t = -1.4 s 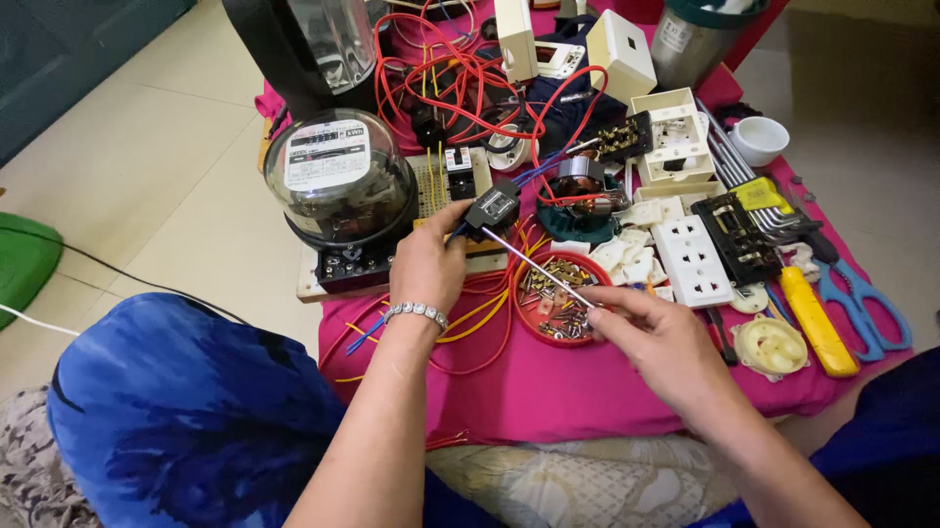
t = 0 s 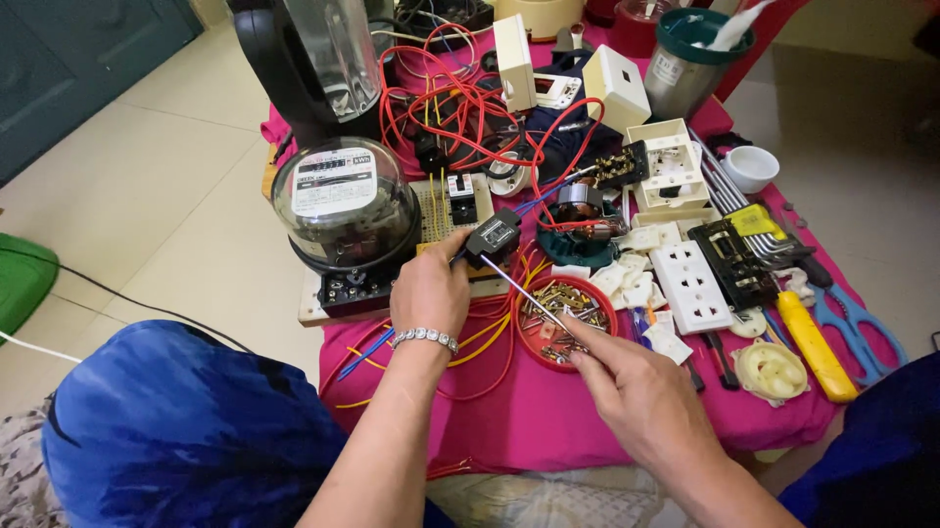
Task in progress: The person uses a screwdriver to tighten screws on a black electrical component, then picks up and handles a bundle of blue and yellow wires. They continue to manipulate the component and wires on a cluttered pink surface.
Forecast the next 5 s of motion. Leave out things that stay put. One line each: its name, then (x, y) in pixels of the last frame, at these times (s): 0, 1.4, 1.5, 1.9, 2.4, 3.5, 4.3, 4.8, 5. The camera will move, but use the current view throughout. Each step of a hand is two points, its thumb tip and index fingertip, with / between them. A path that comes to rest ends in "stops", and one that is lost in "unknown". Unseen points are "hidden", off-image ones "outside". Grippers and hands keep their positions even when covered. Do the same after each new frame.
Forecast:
red-handled screwdriver: (555, 321) (568, 319) (567, 319) (567, 320) (569, 318) (568, 315) (591, 287) (724, 274) (734, 272)
short blue wire: (369, 352) (370, 358) (371, 357) (369, 358) (369, 364) (449, 225) (549, 311) (672, 251) (682, 248)
short blue wire: (361, 353) (363, 359) (365, 358) (363, 361) (363, 365) (344, 350) (381, 328) (366, 340) (362, 340)
left hand: (456, 265)/(468, 232) (451, 266)/(459, 234) (451, 266)/(460, 233) (449, 268)/(458, 234) (453, 268)/(449, 227) (454, 235)/(455, 222) (494, 251)/(497, 243) (457, 253)/(457, 240) (453, 262)/(453, 243)
right hand: (583, 366)/(568, 322) (591, 358)/(581, 325) (591, 356)/(582, 321) (592, 359)/(582, 320) (591, 357)/(584, 326) (602, 345)/(585, 339) (583, 352)/(580, 343) (703, 302)/(707, 305) (716, 302)/(719, 305)

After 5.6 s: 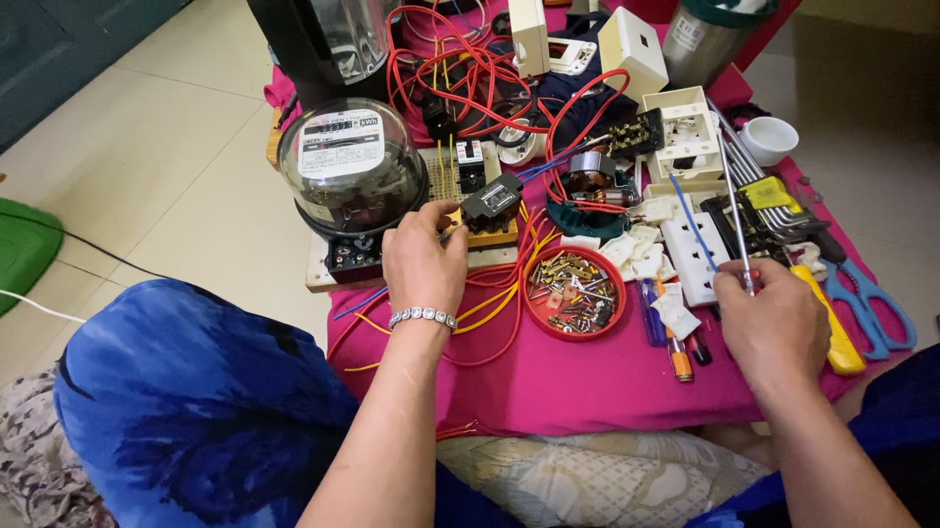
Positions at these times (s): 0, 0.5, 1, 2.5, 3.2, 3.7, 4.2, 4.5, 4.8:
red-handled screwdriver: (740, 242) (643, 279) (569, 307) (561, 315) (566, 316) stops
short blue wire: (695, 227) (707, 253) stops
left hand: (459, 232)/(452, 209) (461, 240)/(457, 224) (450, 234)/(453, 227) (479, 222)/(462, 204) stops
right hand: (727, 277)/(732, 280) (621, 304)/(625, 270) (586, 332)/(570, 308) (575, 320)/(549, 302) (578, 336)/(556, 297) (581, 343)/(564, 298) (575, 343)/(556, 298) (590, 321)/(571, 301) (584, 327)/(560, 298)

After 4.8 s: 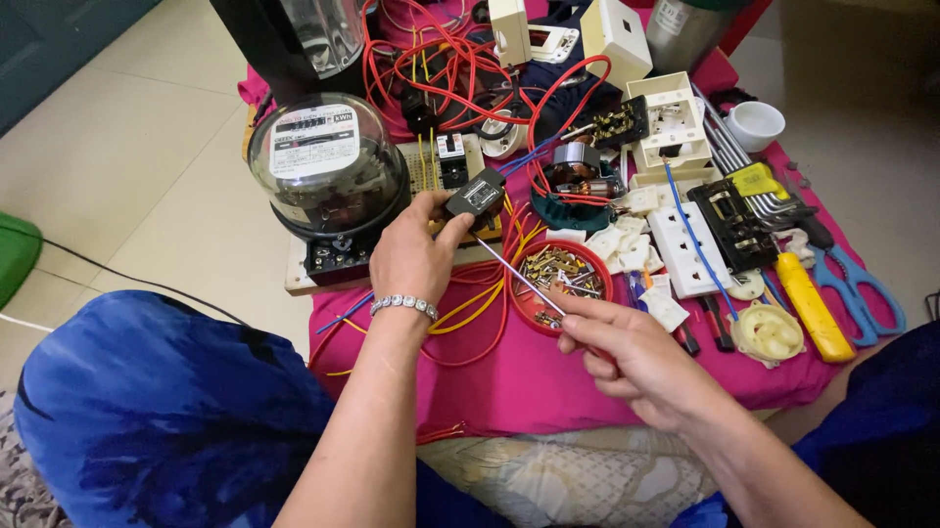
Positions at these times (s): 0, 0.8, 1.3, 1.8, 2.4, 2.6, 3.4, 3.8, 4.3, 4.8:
red-handled screwdriver: (557, 309) (546, 288) (549, 298) (549, 302) (545, 301) (544, 309) (540, 302) (528, 282) (536, 299) (541, 298)
black circuit breaker with blue leads: (476, 195) (470, 196) (465, 188) (455, 182) (462, 188) (469, 194) (465, 197) (460, 191) (452, 189) (453, 188)
short blue wire: (348, 312) (345, 312) (339, 326) (336, 330) (331, 335) (337, 327) (341, 326) stops
left hand: (463, 221)/(447, 202) (461, 221)/(442, 205) (457, 211)/(439, 194) (430, 196)/(427, 198) (445, 200)/(438, 186) (450, 207)/(438, 192) (452, 212)/(433, 200) (449, 209)/(429, 198) (445, 204)/(426, 191) (447, 209)/(429, 190)
right hand: (571, 324)/(546, 295) (572, 325)/(550, 283) (567, 311)/(550, 283) (572, 300)/(538, 286) (576, 302)/(541, 298) (575, 307)/(527, 300) (547, 325)/(529, 295) (553, 318)/(532, 279) (544, 314)/(532, 290) (553, 319)/(549, 297)

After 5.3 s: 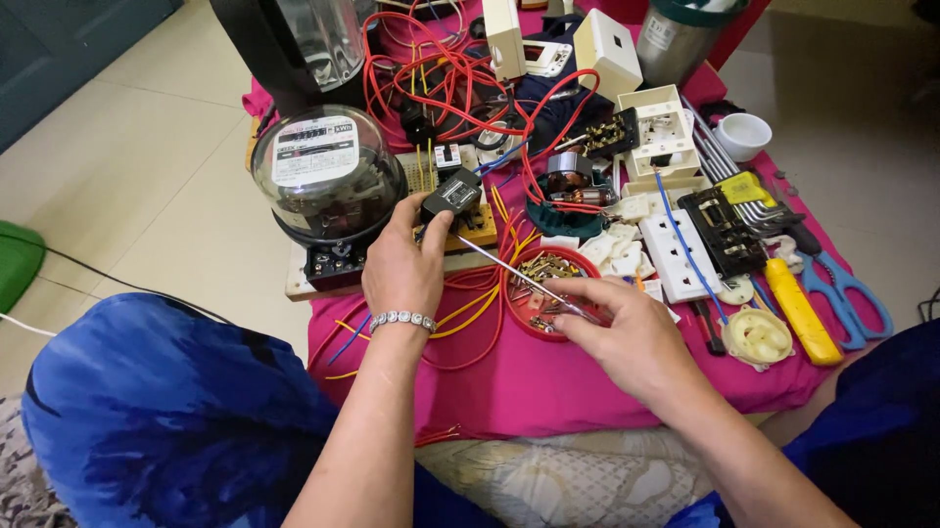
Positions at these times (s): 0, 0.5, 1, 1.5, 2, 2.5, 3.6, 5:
red-handled screwdriver: (548, 293) (546, 291) (562, 277) (550, 289) (540, 289) (567, 265) (554, 277) (564, 290)
black circuit breaker with blue leads: (452, 195) (452, 192) (439, 178) (466, 178) (446, 177) (431, 181) (430, 189) (466, 192)
short blue wire: (351, 337) (365, 353) (408, 335) (450, 318) (492, 300) (515, 285) (697, 250) (697, 250)
left hand: (448, 215)/(429, 198) (442, 208)/(427, 197) (419, 188)/(409, 190) (444, 195)/(437, 191) (423, 195)/(452, 199) (423, 205)/(428, 204) (416, 209)/(426, 221) (453, 215)/(437, 197)
right hand: (557, 331)/(550, 289) (562, 331)/(557, 295) (544, 308)/(541, 331) (534, 330)/(528, 317) (515, 338)/(516, 324) (559, 329)/(561, 319) (585, 318)/(572, 277) (587, 302)/(573, 286)

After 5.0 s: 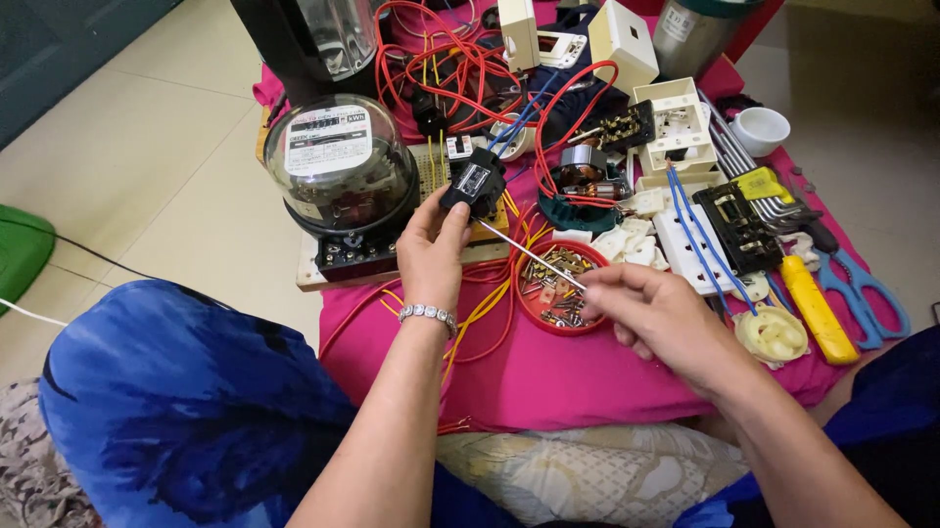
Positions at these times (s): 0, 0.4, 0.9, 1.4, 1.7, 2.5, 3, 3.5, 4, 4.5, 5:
right hand: (596, 294)/(582, 278) (595, 293)/(586, 302) (594, 288)/(579, 294) (591, 295)/(579, 306) (585, 305)/(587, 296) (590, 286)/(579, 306) (593, 285)/(585, 308) (595, 284)/(585, 301) (584, 287)/(576, 298) (584, 298)/(588, 297) (584, 300)/(586, 297)

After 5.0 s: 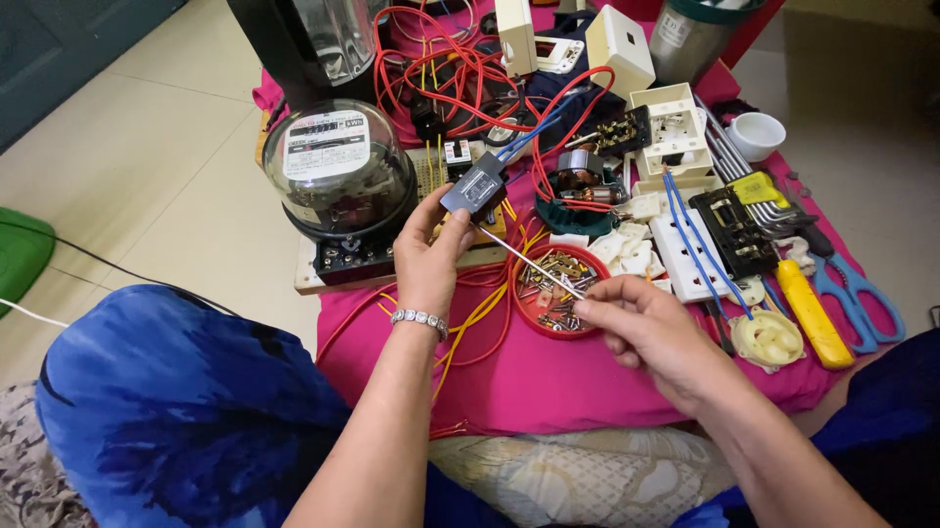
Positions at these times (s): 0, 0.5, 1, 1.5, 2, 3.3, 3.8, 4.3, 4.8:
red-handled screwdriver: (567, 289) (568, 293) (556, 280) (546, 282) (551, 281) (556, 278) stops
black circuit breaker with blue leads: (476, 186) (478, 190) (445, 183) (452, 189) (461, 193) (466, 192) (462, 185) stops
left hand: (462, 212)/(446, 186) (465, 212)/(449, 187) (423, 199)/(418, 191) (422, 201)/(426, 192) (431, 205)/(434, 187) (443, 204)/(439, 187) stops
right hand: (582, 306)/(585, 303) (589, 300)/(575, 308) (582, 296)/(572, 286) (572, 299)/(563, 286) (576, 296)/(566, 284) (582, 300)/(571, 283) (583, 297)/(581, 303) (589, 294)/(582, 312) (596, 284)/(585, 311)

